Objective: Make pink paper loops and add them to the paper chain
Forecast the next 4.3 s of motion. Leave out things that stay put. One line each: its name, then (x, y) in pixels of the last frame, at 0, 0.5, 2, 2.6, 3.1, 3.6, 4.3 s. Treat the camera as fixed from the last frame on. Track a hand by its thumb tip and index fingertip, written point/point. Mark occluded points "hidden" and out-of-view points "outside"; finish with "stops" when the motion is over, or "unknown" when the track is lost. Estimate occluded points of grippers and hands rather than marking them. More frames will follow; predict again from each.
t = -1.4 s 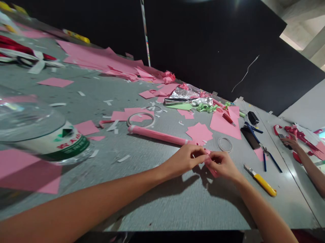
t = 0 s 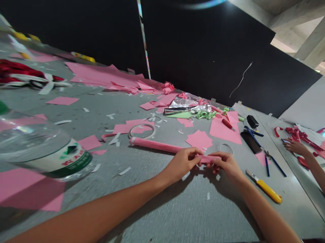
pink paper strip: (208, 159) (209, 167) (206, 161) (208, 162) (208, 163) (208, 162) (208, 165)
left hand: (204, 157)/(204, 159) (209, 169)/(203, 174) (206, 162)/(204, 166) (209, 164)/(204, 172) (211, 162)/(202, 174) (208, 164)/(208, 164) (210, 165)/(205, 172)
right hand: (210, 158)/(206, 158) (211, 161)/(211, 156) (209, 164)/(207, 163) (207, 166)/(205, 163) (207, 167)/(205, 165) (208, 164)/(206, 164) (208, 167)/(206, 166)

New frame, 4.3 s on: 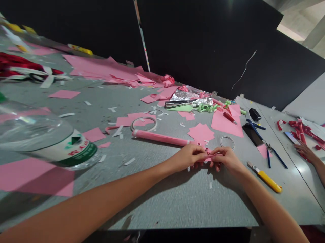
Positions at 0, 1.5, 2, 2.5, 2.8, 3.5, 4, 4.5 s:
left hand: (211, 156)/(207, 163) (211, 158)/(210, 159) (209, 158)/(204, 164) (212, 159)/(209, 160) (212, 159)/(206, 165) (207, 152)/(207, 155) (210, 152)/(208, 155) (210, 159)/(212, 156)
right hand: (209, 158)/(208, 157) (206, 159)/(206, 164) (206, 160)/(207, 164) (207, 162)/(207, 163) (207, 160)/(208, 163) (214, 150)/(213, 149) (214, 151)/(213, 150) (211, 154)/(210, 154)

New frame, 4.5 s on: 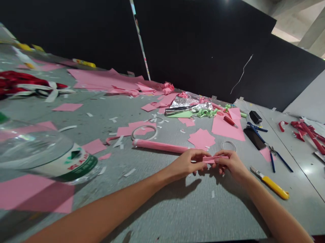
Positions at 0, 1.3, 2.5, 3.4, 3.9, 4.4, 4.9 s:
pink paper strip: (211, 159) (209, 164) (212, 166) (208, 162) (209, 160) (211, 149) (211, 149)
left hand: (212, 166)/(213, 162) (209, 165)/(211, 162) (208, 168)/(210, 169) (209, 162)/(212, 162) (207, 158)/(209, 163) (202, 148)/(203, 152) (202, 148)/(202, 152)
right hand: (213, 161)/(212, 160) (210, 165)/(210, 165) (209, 166)/(209, 168) (209, 165)/(206, 166) (209, 165)/(206, 161) (220, 153)/(219, 154) (222, 151)/(219, 153)

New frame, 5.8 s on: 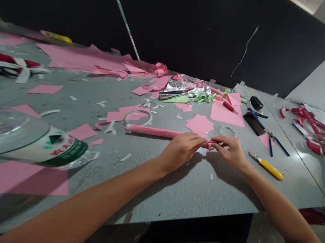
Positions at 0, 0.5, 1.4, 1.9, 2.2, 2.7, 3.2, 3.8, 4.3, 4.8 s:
pink paper strip: (208, 142) (208, 143) (209, 150) (209, 150) (208, 149) (208, 144) (207, 140) (205, 145) (204, 147) (206, 140)
left hand: (205, 144)/(207, 144) (205, 144)/(207, 144) (206, 149)/(207, 152) (207, 150)/(207, 155) (207, 148)/(206, 154) (205, 142)/(202, 151) (201, 134)/(196, 146) (202, 134)/(201, 143) (206, 146)/(202, 154) (208, 144)/(200, 157)
right hand: (212, 144)/(208, 141) (213, 144)/(208, 146) (209, 151)/(206, 157) (208, 152)/(207, 158) (208, 151)/(206, 156) (210, 147)/(207, 153) (215, 140)/(212, 149) (204, 158)/(209, 167) (201, 161)/(207, 170) (205, 156)/(204, 157)

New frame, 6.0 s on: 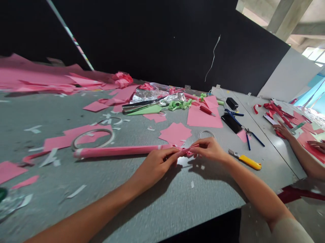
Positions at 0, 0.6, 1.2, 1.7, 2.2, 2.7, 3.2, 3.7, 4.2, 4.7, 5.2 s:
pink paper strip: (185, 151) (187, 155) (188, 184) stops
small thin tape roll: (207, 136) (207, 136) (204, 137) (182, 150) (180, 151) (180, 151) (185, 146) (186, 145) (189, 143) stops
left hand: (185, 153)/(183, 162) (186, 160)/(185, 166) (186, 167)/(187, 169) (181, 153)/(186, 149) (183, 157)/(186, 154) (182, 156)/(187, 153) (181, 153)/(186, 148) (181, 155)/(186, 155) (182, 155)/(185, 156) (182, 155)/(186, 156) (183, 154)/(187, 153)
right hand: (188, 149)/(188, 154) (194, 141)/(192, 143) (206, 143)/(203, 144) (189, 157)/(186, 160) (190, 160)/(185, 166) (189, 161)/(184, 166) (186, 155)/(181, 159) (186, 156)/(184, 158) stops

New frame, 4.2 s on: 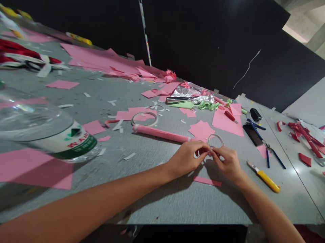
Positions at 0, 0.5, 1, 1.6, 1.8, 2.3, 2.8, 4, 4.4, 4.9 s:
pink paper strip: (208, 182) (208, 182) (208, 182) (208, 182) (208, 182) (208, 182) (208, 182) (206, 178) (207, 150) (209, 152)
small thin tape roll: (215, 143) (216, 144) (215, 144) (218, 142) (235, 135) (228, 141) stops
left hand: (207, 152)/(210, 154) (207, 152)/(211, 155) (208, 152)/(211, 151) (205, 147)/(208, 149) (197, 133)/(198, 131) (209, 149)/(210, 148) (209, 153)/(212, 152) (211, 179)/(211, 178) (214, 149)/(213, 154) (212, 152)/(213, 156)
right hand: (211, 152)/(207, 153) (212, 153)/(208, 154) (211, 153)/(207, 154) (213, 153)/(209, 152) (225, 145)/(221, 144) (225, 144)/(224, 145) (210, 152)/(208, 153) (220, 143)/(221, 146) (219, 147)/(220, 149) (214, 153)/(212, 156)

